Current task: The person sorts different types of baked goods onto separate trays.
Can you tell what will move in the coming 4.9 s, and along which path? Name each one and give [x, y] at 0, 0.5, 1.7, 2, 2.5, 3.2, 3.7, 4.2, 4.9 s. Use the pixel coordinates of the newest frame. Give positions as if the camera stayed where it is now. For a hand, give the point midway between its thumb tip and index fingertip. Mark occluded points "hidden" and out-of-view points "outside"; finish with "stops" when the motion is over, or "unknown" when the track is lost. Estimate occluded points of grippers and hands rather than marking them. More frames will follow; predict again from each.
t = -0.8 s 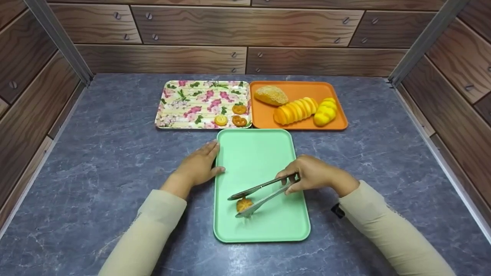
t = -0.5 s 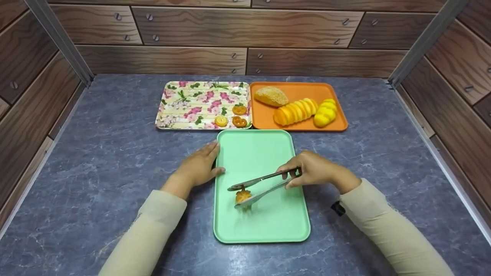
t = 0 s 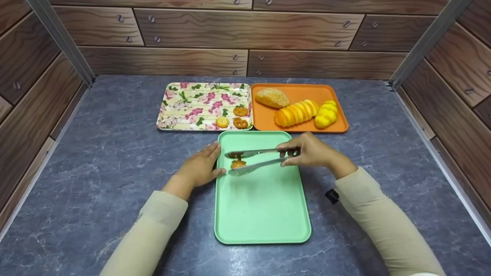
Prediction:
metal tongs: [262, 159] [258, 132] [243, 110] [241, 111] [238, 112] [242, 109] [264, 95] [311, 90] [364, 108]
small ridged golden cookie: [238, 165] [234, 131] [230, 110] stops
right hand: [284, 161] [277, 140] [261, 128] [258, 129] [256, 131] [258, 129] [278, 114] [319, 109] [367, 126]

